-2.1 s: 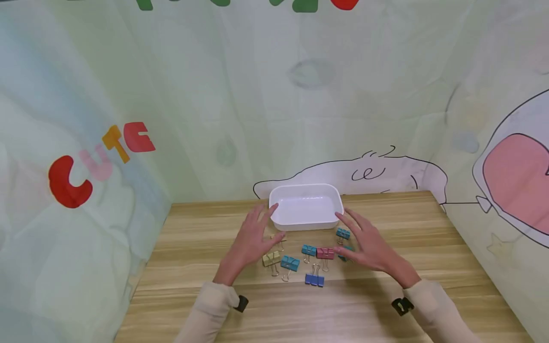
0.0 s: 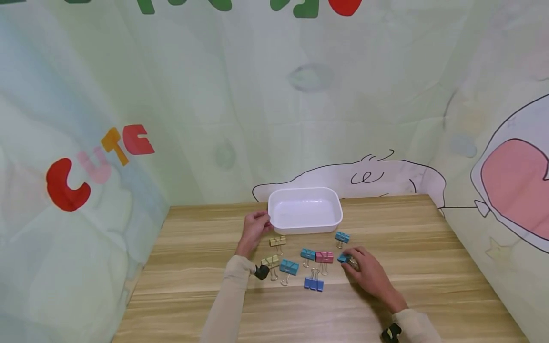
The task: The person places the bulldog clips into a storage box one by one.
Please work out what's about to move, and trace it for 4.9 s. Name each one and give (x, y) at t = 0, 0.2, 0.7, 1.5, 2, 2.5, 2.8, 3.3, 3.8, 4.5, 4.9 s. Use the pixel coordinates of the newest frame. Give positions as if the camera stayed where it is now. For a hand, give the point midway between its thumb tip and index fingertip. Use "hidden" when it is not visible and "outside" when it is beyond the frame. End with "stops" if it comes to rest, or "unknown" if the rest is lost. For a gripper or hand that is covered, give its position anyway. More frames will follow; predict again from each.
small teal bulldog clip: (344, 258) (344, 255) (336, 227) (311, 205) (323, 218) stops
small teal bulldog clip: (342, 237) (342, 237) (342, 237) (342, 237) (342, 237) (342, 237) (342, 237) (342, 237) (342, 238) (347, 235) (348, 227)
right hand: (331, 258) (332, 255) (324, 227) (298, 207) (304, 207) (314, 216) (320, 228) (328, 236) (333, 238) (337, 236) (337, 228)

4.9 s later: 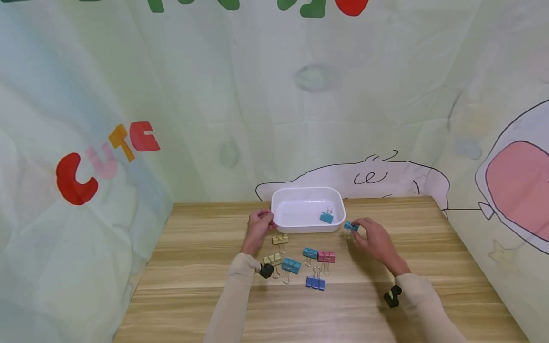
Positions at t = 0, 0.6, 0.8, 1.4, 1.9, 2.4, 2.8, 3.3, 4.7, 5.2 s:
small teal bulldog clip: (351, 227) (337, 209) (327, 203) (316, 200) (316, 221) stops
pink bulldog clip: (327, 256) (327, 256) (327, 256) (327, 256) (327, 256) (327, 256) (327, 256) (326, 256) (321, 228) (310, 202)
right hand: (340, 228) (327, 210) (318, 205) (305, 201) (307, 203) (306, 217) (306, 238) (314, 255) (310, 228) (299, 204)

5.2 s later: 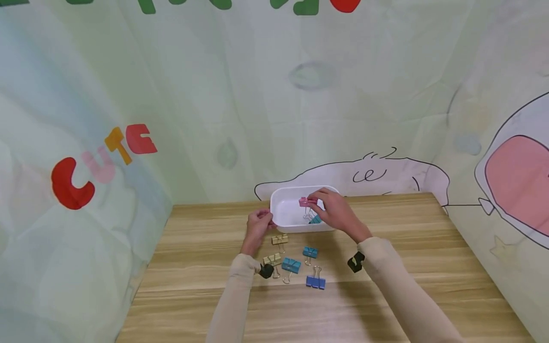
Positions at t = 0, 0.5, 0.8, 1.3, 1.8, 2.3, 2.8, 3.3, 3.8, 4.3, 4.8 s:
small teal bulldog clip: (310, 252) (310, 252) (310, 252) (310, 252) (310, 252) (310, 252) (310, 252) (310, 253) (307, 248) (301, 231) (292, 209)
right hand: (297, 204) (291, 197) (289, 195) (288, 201) (290, 220) (296, 245) (299, 253) (300, 253) (297, 248) (290, 232) (282, 212)

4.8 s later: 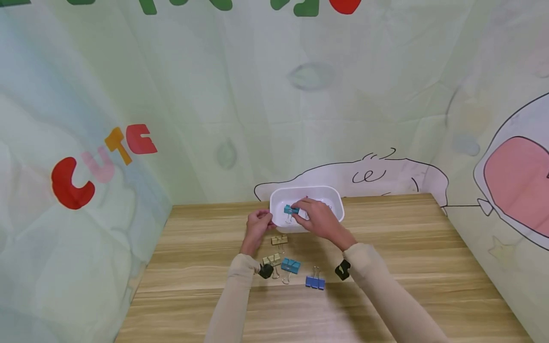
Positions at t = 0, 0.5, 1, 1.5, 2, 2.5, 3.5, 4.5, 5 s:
small teal bulldog clip: (292, 210) (291, 200) (293, 198) (307, 221) stops
right hand: (282, 212) (282, 203) (283, 200) (282, 200) (284, 204) (289, 217) (291, 264) (301, 279) (300, 273)

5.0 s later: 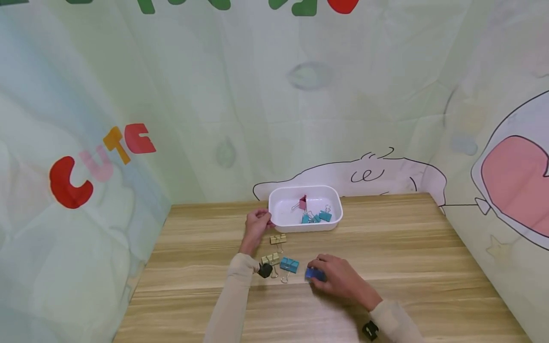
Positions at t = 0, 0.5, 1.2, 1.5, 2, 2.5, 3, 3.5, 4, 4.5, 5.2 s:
dark blue bulldog clip: (315, 274) (314, 251) (301, 213) (295, 206) (294, 204) (294, 202) (292, 209) stops
right hand: (299, 273) (298, 250) (287, 214) (280, 207) (280, 205) (280, 203) (275, 200) (275, 205) (274, 224) (275, 247) (279, 265)

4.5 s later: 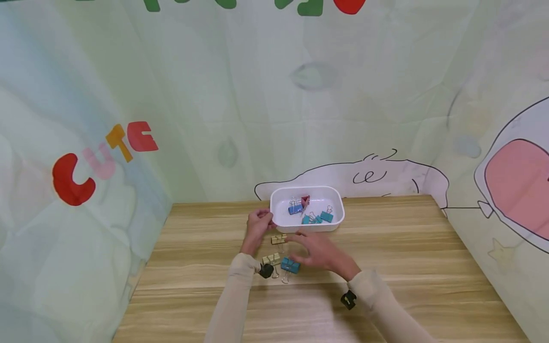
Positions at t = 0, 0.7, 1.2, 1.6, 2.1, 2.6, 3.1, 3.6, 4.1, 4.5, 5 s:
large teal bulldog clip: (291, 265) (290, 265) (290, 265) (291, 265) (292, 264) (295, 252) (297, 222) (295, 202) (293, 201) (289, 218) (289, 218)
right hand: (277, 247) (280, 265) (279, 265) (280, 265) (281, 264) (285, 252) (287, 224) (285, 204) (285, 198) (282, 198) (270, 226)

